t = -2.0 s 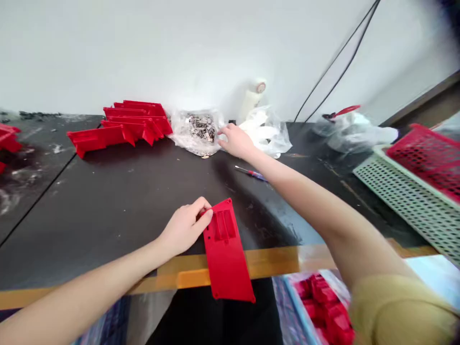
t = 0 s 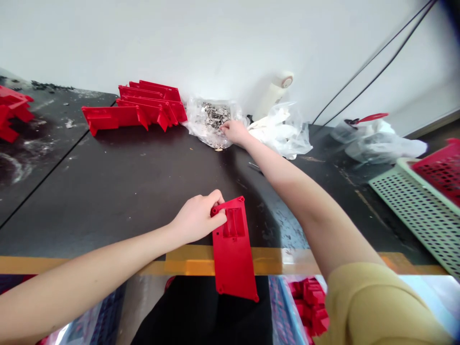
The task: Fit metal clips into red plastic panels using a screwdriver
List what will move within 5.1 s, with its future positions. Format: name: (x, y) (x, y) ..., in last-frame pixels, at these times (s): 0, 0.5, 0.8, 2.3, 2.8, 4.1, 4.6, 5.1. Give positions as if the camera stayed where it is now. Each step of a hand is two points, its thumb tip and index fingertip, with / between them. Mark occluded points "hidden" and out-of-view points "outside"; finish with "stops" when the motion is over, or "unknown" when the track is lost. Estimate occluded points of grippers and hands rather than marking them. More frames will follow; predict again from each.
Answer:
small metal spring clip: hidden hidden hidden hidden hidden hidden (253, 213) (242, 212)
right hand: (222, 131)/(220, 132) (218, 137)/(221, 137) (221, 136)/(222, 136) (222, 136)/(223, 135) (220, 135)/(220, 135) (254, 193)/(247, 189) (248, 219)/(250, 208) (250, 214)/(240, 213)

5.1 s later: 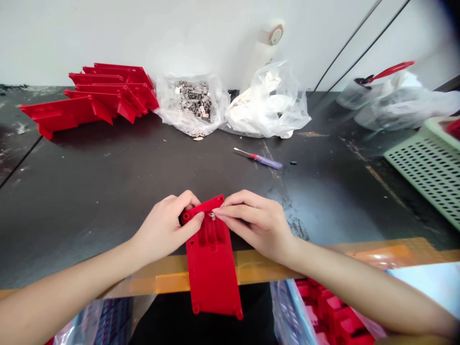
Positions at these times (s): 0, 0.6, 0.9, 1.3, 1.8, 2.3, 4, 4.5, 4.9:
red plastic panel: (212, 259) (212, 259) (212, 259) (211, 260) (210, 258) (214, 275) (217, 292) (220, 297) (220, 303)
screwdriver with clear purple handle: (258, 158) (258, 158) (258, 158) (258, 158) (260, 162) (258, 161) (208, 211) (219, 225) (230, 238)
small metal spring clip: (213, 216) (208, 213) (209, 213) (212, 212) (209, 213) hidden (212, 235) (216, 239) (217, 241)
left hand: (201, 213)/(197, 217) (200, 212)/(198, 217) (202, 213)/(197, 217) (206, 212)/(194, 216) (205, 212)/(191, 215) (205, 299)/(216, 248) (223, 310)/(253, 309) (224, 318)/(255, 321) (228, 319)/(254, 319)
right hand: (223, 216)/(209, 218) (219, 214)/(208, 213) (219, 213)/(215, 216) (244, 178)/(245, 169) (252, 168)/(252, 169) (252, 161)/(248, 150) (223, 180)/(230, 217) unknown

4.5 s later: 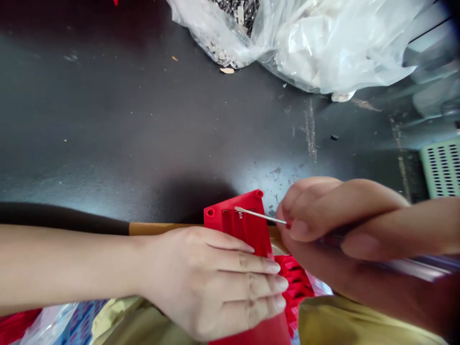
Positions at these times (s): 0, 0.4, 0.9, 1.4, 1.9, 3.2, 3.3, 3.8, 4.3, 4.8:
screwdriver with clear purple handle: (327, 227) hidden hidden (323, 230) (310, 241) hidden hidden hidden hidden (315, 164)
left hand: (262, 316)/(283, 307) (263, 313)/(279, 303) (259, 318)/(281, 310) (254, 327)/(280, 316) (262, 325)/(281, 314) (268, 313)/(279, 312) (266, 314)/(280, 312) (264, 317)/(276, 312) (262, 328)/(284, 318) (265, 318)/(286, 312)

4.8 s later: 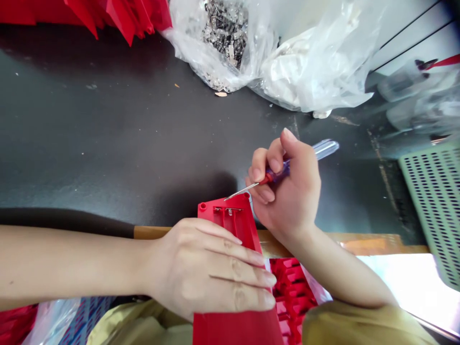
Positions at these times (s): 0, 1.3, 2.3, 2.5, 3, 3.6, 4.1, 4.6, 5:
red plastic panel: (234, 274) (222, 236) (233, 261) (233, 268) (229, 257) (217, 248) (214, 245) (221, 263) (222, 248)
screwdriver with clear purple handle: (280, 172) (311, 159) (291, 205) (289, 218) (284, 258) (277, 243) (282, 234) (285, 191) (277, 183)
small metal spring clip: (229, 212) (201, 195) (222, 222) (225, 225) (231, 215) (220, 205) (219, 198) (219, 195) (225, 191)
left hand: (252, 300)/(274, 301) (220, 244)/(241, 211) (249, 269)/(264, 253) (247, 277)/(260, 263) (244, 267)/(258, 258) (194, 266)/(220, 250) (196, 199)/(182, 219) (201, 202)/(192, 226) (205, 192)/(201, 217)
right hand: (289, 124)/(281, 172) (354, 103)/(310, 160) unknown

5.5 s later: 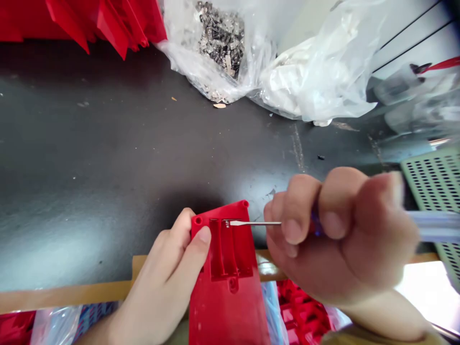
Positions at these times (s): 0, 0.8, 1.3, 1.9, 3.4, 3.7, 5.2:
red plastic panel: (226, 292) (225, 293) (224, 294) (224, 293) (225, 294) (226, 292) (227, 302)
screwdriver with clear purple handle: (316, 224) (282, 229) (277, 239) (278, 231) (280, 236) (285, 234) (286, 264)
left hand: (204, 224)/(199, 254) (213, 228)/(203, 258) stops

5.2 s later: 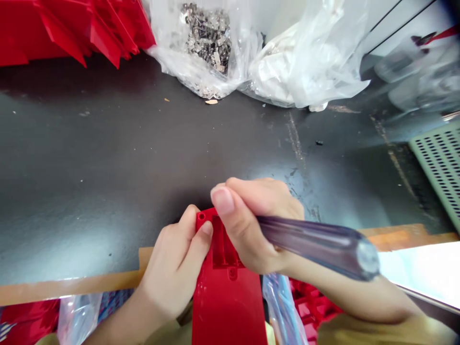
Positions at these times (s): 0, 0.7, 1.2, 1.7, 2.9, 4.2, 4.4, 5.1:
screwdriver with clear purple handle: (266, 233) (296, 210) (298, 219) (307, 207) (292, 213) (287, 214) (284, 195) hidden
right hand: (193, 194)/(255, 227) (311, 167)/(288, 229) (309, 195)/(284, 230) (322, 169)/(296, 223) (290, 185)/(278, 225) (251, 189)/(268, 231) (274, 164)/(273, 216) unknown

